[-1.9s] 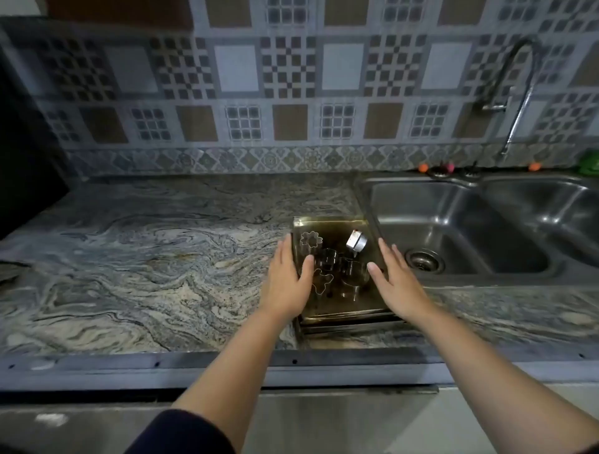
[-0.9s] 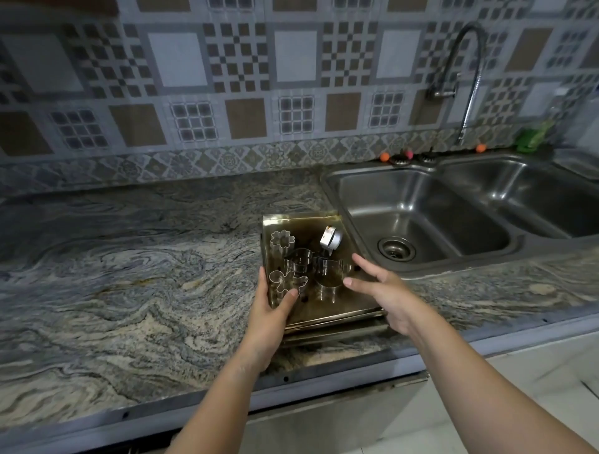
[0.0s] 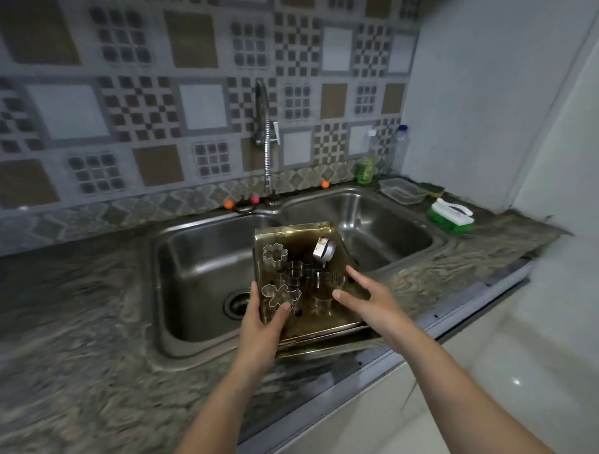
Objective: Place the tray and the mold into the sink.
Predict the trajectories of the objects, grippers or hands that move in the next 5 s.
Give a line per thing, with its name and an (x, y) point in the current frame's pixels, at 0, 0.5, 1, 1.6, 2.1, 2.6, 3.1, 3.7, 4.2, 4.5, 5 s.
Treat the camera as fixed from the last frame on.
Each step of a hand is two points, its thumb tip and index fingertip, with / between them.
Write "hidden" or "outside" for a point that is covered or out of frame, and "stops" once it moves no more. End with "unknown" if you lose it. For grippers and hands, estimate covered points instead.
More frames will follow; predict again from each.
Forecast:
stained metal baking tray: (307, 281) (367, 229) (360, 231) (345, 241) (345, 248) stops
metal cookie cutter molds: (300, 276) (364, 226) (357, 228) (343, 242) (342, 247) (340, 246) (336, 253) (335, 250) (352, 236) (364, 245) (358, 242)
left hand: (290, 302)/(258, 274) (359, 240)/(335, 225) (355, 238)/(334, 231) (345, 251)/(328, 247) (347, 256)/(330, 255) (347, 268)/(327, 241) (341, 267)/(326, 245) (337, 258)/(327, 242) (351, 235)/(347, 224) (360, 239)/(360, 231) (352, 255)/(337, 238)
right hand: (333, 289)/(346, 260) (391, 233)/(398, 216) (377, 231)/(381, 221) (358, 243)/(358, 236) (358, 256)/(352, 243) (353, 257)/(340, 230) (349, 266)/(336, 248) (348, 263)/(339, 246) (359, 242)/(355, 228) (371, 248)/(367, 234) (367, 243)/(358, 232)

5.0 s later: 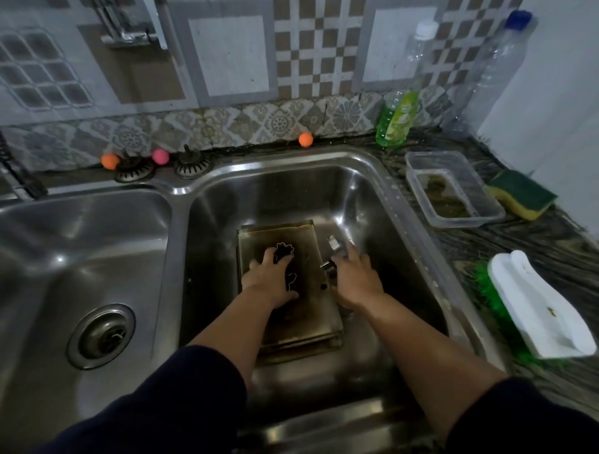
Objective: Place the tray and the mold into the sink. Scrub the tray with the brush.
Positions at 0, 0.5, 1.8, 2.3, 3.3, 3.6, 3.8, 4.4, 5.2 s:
stained metal baking tray: (292, 286) (292, 286) (292, 286) (292, 286) (289, 283) (287, 283) (289, 281) (290, 275) (240, 214)
metal cookie cutter molds: (332, 259) (344, 271) stops
white scrub brush with green bristles: (533, 305) (533, 305) (533, 305) (505, 297) (447, 167) (432, 177) (430, 174) (349, 181) (243, 268)
left hand: (297, 295)/(290, 252) (290, 288)/(283, 260) (294, 302)/(285, 266) (272, 308)/(266, 291) (248, 300)/(236, 272) (245, 292)/(236, 262) (242, 291)/(233, 258) (249, 262)/(248, 232) (179, 217)/(170, 190)
right hand: (333, 280)/(330, 250) (316, 286)/(308, 269) (366, 279)/(351, 269) (494, 286)/(492, 250) (446, 163)/(447, 140) (430, 181)/(434, 162) (427, 181)/(430, 162) (345, 198)/(342, 163) (262, 291)/(220, 279)

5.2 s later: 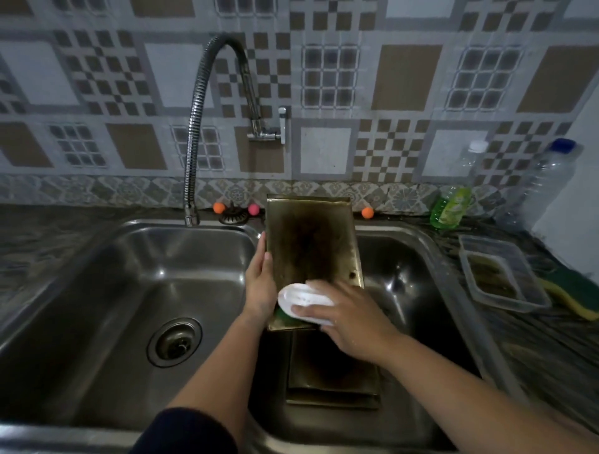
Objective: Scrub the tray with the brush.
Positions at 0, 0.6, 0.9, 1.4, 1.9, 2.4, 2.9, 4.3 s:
stained metal baking tray: (313, 260) (308, 251) (325, 247) (333, 246) (336, 239) (336, 243) (326, 290) (312, 252)
white scrub brush with green bristles: (305, 304) (332, 272) (360, 236) (368, 219) (356, 223) (379, 239) (397, 272) (368, 282)
left hand: (268, 254)/(266, 234) (268, 246)/(265, 222) (286, 241)/(283, 212) (294, 241)/(290, 211) (316, 242)/(306, 212) (303, 240)/(299, 214) (292, 256)/(286, 226) (289, 235)/(278, 202)
right hand: (320, 325)/(292, 305) (343, 288)/(317, 263) (362, 250)/(351, 224) (361, 230)/(363, 205) (337, 199)/(358, 191) (360, 205)/(368, 190) (374, 244)/(385, 239) (363, 299)/(362, 266)

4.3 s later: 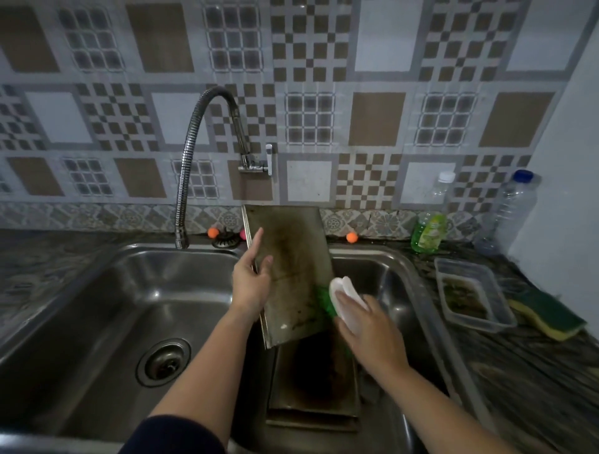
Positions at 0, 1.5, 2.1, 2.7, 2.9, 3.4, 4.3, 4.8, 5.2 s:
stained metal baking tray: (292, 273) (237, 268) (158, 322) (167, 347) (167, 353) stops
stained metal baking tray: (314, 373) (314, 373) (314, 373) (314, 373) (314, 373) (314, 373) (314, 373) (324, 352) (325, 346)
white scrub brush with green bristles: (343, 301) (255, 328) (220, 315) (228, 295) (228, 294) (236, 303) (446, 267) (458, 280) (430, 249)
left hand: (268, 257)/(260, 227) (201, 288)/(209, 262) (110, 334)/(123, 308) (149, 366)/(139, 334) (150, 377)/(141, 340) (169, 336)/(172, 319) (281, 364)/(279, 345) (286, 362)/(276, 340) (295, 333)/(292, 313)
right hand: (336, 317)/(336, 286) (239, 282)/(246, 277) (206, 321)/(222, 295) (219, 303)/(231, 279) (220, 304)/(230, 280) (229, 309)/(239, 284) (435, 267)/(445, 251) (450, 289)/(454, 279) (421, 260)/(431, 240)

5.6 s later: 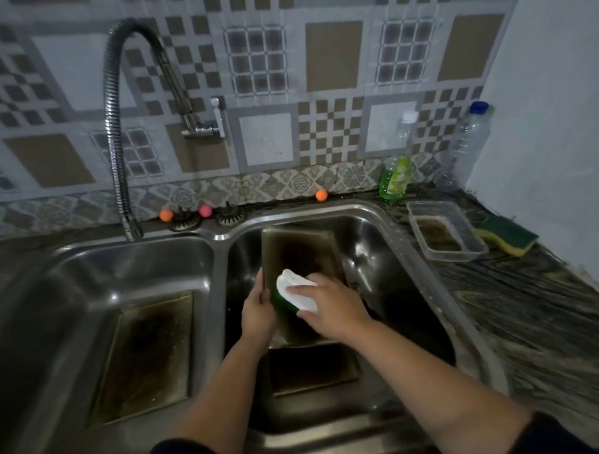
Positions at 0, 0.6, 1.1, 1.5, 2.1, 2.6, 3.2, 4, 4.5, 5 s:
stained metal baking tray: (304, 281) (289, 252) (295, 245) (290, 242) (311, 204) (307, 267) (298, 271) (282, 232) (282, 238) (307, 233)
white scrub brush with green bristles: (296, 291) (285, 248) (316, 237) (333, 277) (332, 210) (353, 254) (366, 258) (310, 257) (340, 274) (329, 202)
left hand: (266, 293)/(263, 270) (241, 269)/(237, 239) (250, 263)/(246, 228) (248, 264)/(238, 227) (293, 259)/(293, 218) (277, 252)/(268, 233) (270, 256)/(264, 224) (257, 225)/(247, 190) (256, 229)/(248, 194) (288, 228)/(278, 188)
right hand: (296, 307)/(286, 280) (286, 267)/(274, 237) (315, 254)/(309, 226) (330, 292)/(323, 267) (293, 177)/(333, 180) (324, 227)/(335, 218) (354, 258)/(363, 239) (308, 279)/(301, 249) (335, 287)/(332, 258) (322, 199)/(324, 178)

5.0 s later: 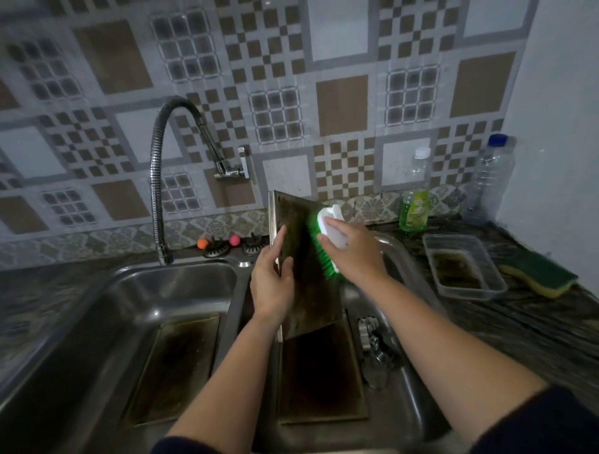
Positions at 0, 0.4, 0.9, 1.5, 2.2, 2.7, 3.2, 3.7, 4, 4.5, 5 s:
stained metal baking tray: (305, 264) (289, 243) (227, 260) (162, 313) (167, 366) (175, 364) stops
stained metal baking tray: (321, 374) (321, 374) (321, 374) (321, 374) (321, 374) (321, 374) (321, 374) (321, 374) (319, 362) (319, 357) (316, 331)
white scrub brush with green bristles: (328, 236) (314, 254) (274, 277) (209, 314) (223, 304) (231, 304) (273, 310) (379, 262) (436, 242) (444, 253) (383, 239)
left hand: (289, 259)/(280, 223) (268, 226)/(283, 214) (236, 253)/(241, 231) (145, 317)/(149, 298) (164, 381)/(149, 347) (170, 379)/(156, 351) (225, 299)/(234, 287) (284, 375)/(278, 366) (282, 372)/(276, 368) (286, 341)/(287, 329) (278, 322)/(279, 299)
right hand: (320, 233)/(325, 214) (289, 244)/(303, 225) (251, 256)/(262, 240) (190, 297)/(200, 284) (216, 313)/(223, 286) (224, 310)/(233, 285) (263, 312)/(269, 289) (370, 263)/(372, 243) (423, 240)/(430, 222) (437, 259)/(437, 247) (377, 246)/(376, 224)

